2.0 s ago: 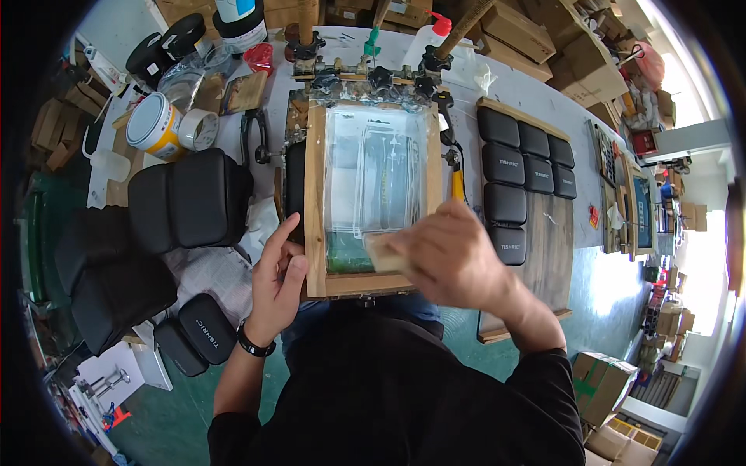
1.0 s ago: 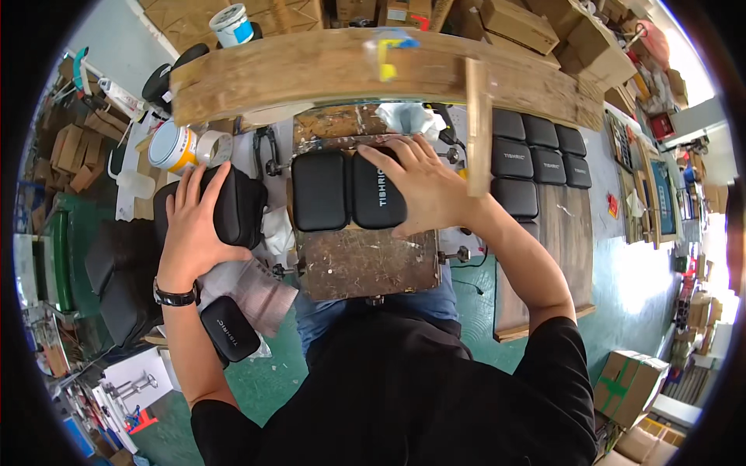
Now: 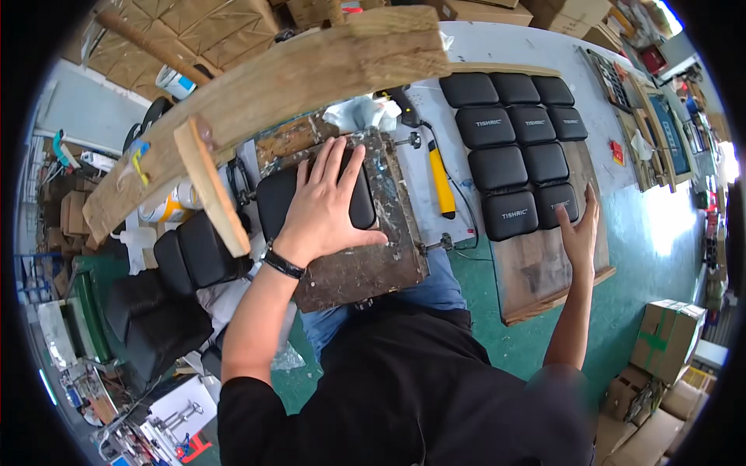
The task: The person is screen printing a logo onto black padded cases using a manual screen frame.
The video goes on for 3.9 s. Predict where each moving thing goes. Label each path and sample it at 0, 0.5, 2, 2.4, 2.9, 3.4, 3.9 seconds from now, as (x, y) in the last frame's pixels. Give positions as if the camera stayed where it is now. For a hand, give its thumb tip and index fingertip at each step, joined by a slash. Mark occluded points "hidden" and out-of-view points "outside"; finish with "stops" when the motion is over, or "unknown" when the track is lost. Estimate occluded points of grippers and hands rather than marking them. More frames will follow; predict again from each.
wooden screen printing frame: (268, 99) (268, 99) (264, 125) (266, 104) stops
black padded case: (315, 196) (309, 203) (309, 203) (314, 201) (587, 161) (582, 175) (582, 175)
black padded case: (200, 250) (200, 250) (200, 250) (206, 241) (209, 245) (312, 200) (309, 202)
left hand: (377, 229)/(359, 147) (282, 307)/(263, 217) (163, 271)/(178, 169) (238, 281)/(207, 205) (228, 286)/(196, 209) (372, 232)/(352, 150) (407, 302)/(380, 226)
right hand: (562, 207)/(588, 185) (504, 175)/(511, 135) (402, 89)/(404, 58) (372, 233)/(330, 153) (574, 198)/(611, 168) (586, 196)/(612, 175) (521, 179)/(530, 133)

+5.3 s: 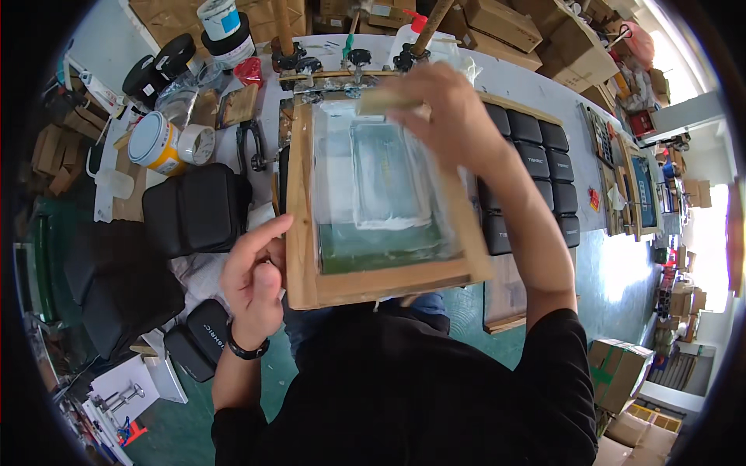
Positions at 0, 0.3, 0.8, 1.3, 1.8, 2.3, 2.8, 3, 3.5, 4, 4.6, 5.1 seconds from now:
wooden screen printing frame: (379, 198) (393, 59) (388, 67) (388, 67) (388, 67) (388, 67) (388, 67) (388, 67) (388, 67) (368, 194) (360, 195) (395, 66)
wooden squeegee: (390, 101) hidden hidden hidden hidden hidden hidden hidden hidden (381, 93) (386, 237) hidden
black padded case: (283, 181) (283, 181) (379, 186) (510, 292) (501, 299) stops
black padded case: (194, 211) (194, 211) (212, 208) (215, 208) (356, 186) (337, 183) (350, 184) (343, 184) (343, 181) (284, 180) stops
left hand: (278, 266)/(277, 204) (192, 166)/(256, 75) (222, 246)/(207, 167) (207, 248)/(203, 165) (337, 231)/(374, 150) (399, 220)/(376, 141) (314, 226)/(294, 169) (347, 211)/(343, 144) (353, 213)/(348, 146) (292, 230)/(292, 200) (299, 251)/(294, 217) (200, 189)/(266, 101)
right hand: (404, 109)/(396, 82) (450, 133)/(453, 98) (391, 243)/(403, 150) (473, 328)/(527, 301) (535, 302)/(575, 290) (520, 282)/(548, 255) (489, 226)/(501, 191) (412, 223)/(419, 172) (399, 213)/(401, 160) (440, 106)/(439, 65) (404, 228)/(389, 214) (456, 113)/(465, 77)

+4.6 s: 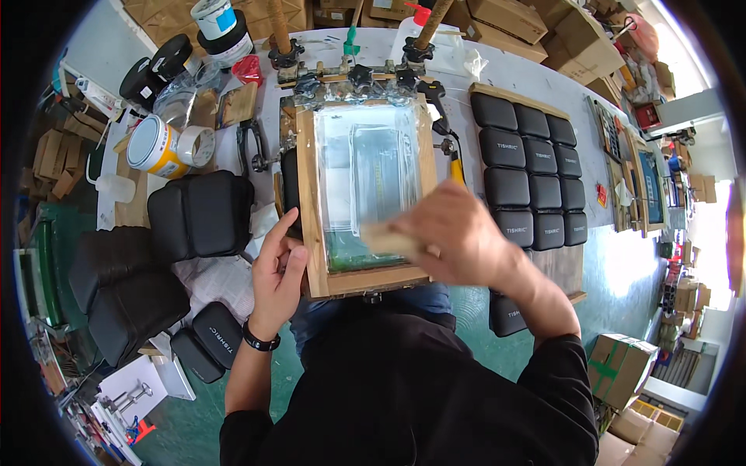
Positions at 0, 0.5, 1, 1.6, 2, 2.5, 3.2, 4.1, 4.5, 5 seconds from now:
wooden screen printing frame: (367, 196) (403, 65) (397, 65) (397, 65) (397, 65) (397, 65) (397, 65) (372, 192) (367, 195) (398, 88)
wooden squeegee: (394, 240) hidden hidden hidden hidden hidden hidden (384, 122) (394, 231) hidden
black padded case: (289, 186) (289, 186) (370, 188) (554, 288) stops
black padded case: (199, 216) (199, 216) (218, 207) (215, 210) (345, 181) (350, 182) (346, 182) (290, 187) stops
left hand: (305, 252)/(300, 217) (197, 204)/(267, 103) (244, 259)/(220, 173) (214, 257)/(203, 169) (385, 226)/(385, 138) (406, 247)/(400, 162) (346, 224)/(355, 167) (313, 257)/(314, 225) (300, 253)/(297, 219) (233, 196)/(259, 112)
right hand: (413, 229)/(397, 216) (466, 111)/(476, 73) (397, 236)/(390, 148) (536, 318)/(574, 292) (551, 296)/(575, 273) (530, 265)/(548, 231) (397, 232)/(403, 191) (404, 132)/(395, 106) (418, 220)/(404, 211) (463, 112)/(466, 82)

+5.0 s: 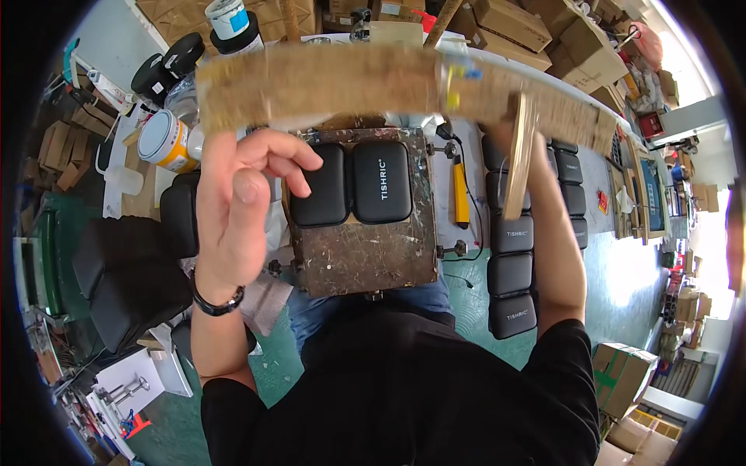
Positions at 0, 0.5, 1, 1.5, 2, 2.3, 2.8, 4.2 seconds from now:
wooden screen printing frame: (402, 91) (408, 70) (408, 70) (408, 70) (408, 70) (408, 70) (408, 70) (387, 191)
black padded case: (351, 183) (388, 188) (598, 288) (581, 283) stops
black padded case: (182, 216) (225, 199) (228, 204) (351, 187) stops
left hand: (247, 183)/(272, 109) (246, 253)/(241, 171) (219, 250)/(218, 166) (370, 236)/(402, 158) (416, 219)/(392, 145) (420, 216)/(390, 146) (359, 247)/(352, 219) (290, 194)/(305, 162)
right hand: (464, 117)/(468, 88) (407, 230)/(398, 144) (569, 313)/(603, 296) (587, 301)/(611, 291) (566, 254)/(587, 225) (533, 246)/(549, 209) (409, 198)/(409, 150) (479, 118)/(478, 87)

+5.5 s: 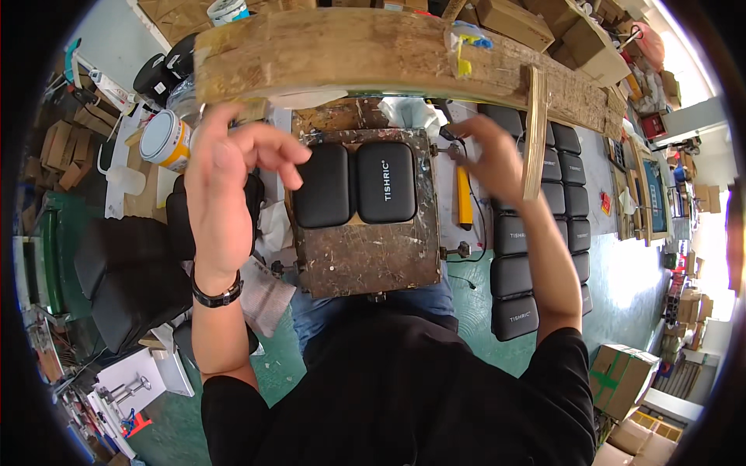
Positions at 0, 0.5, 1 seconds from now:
wooden screen printing frame: (402, 64) (413, 91) (413, 91)
black padded case: (354, 184) (383, 187) (520, 149)
black padded case: (186, 219) (216, 207) (224, 208)
left hand: (241, 148)/(270, 97) (242, 265)/(237, 186) (240, 261)/(234, 180)
right hand: (453, 157)/(455, 126) (413, 228)/(403, 147) (491, 155)/(537, 141)

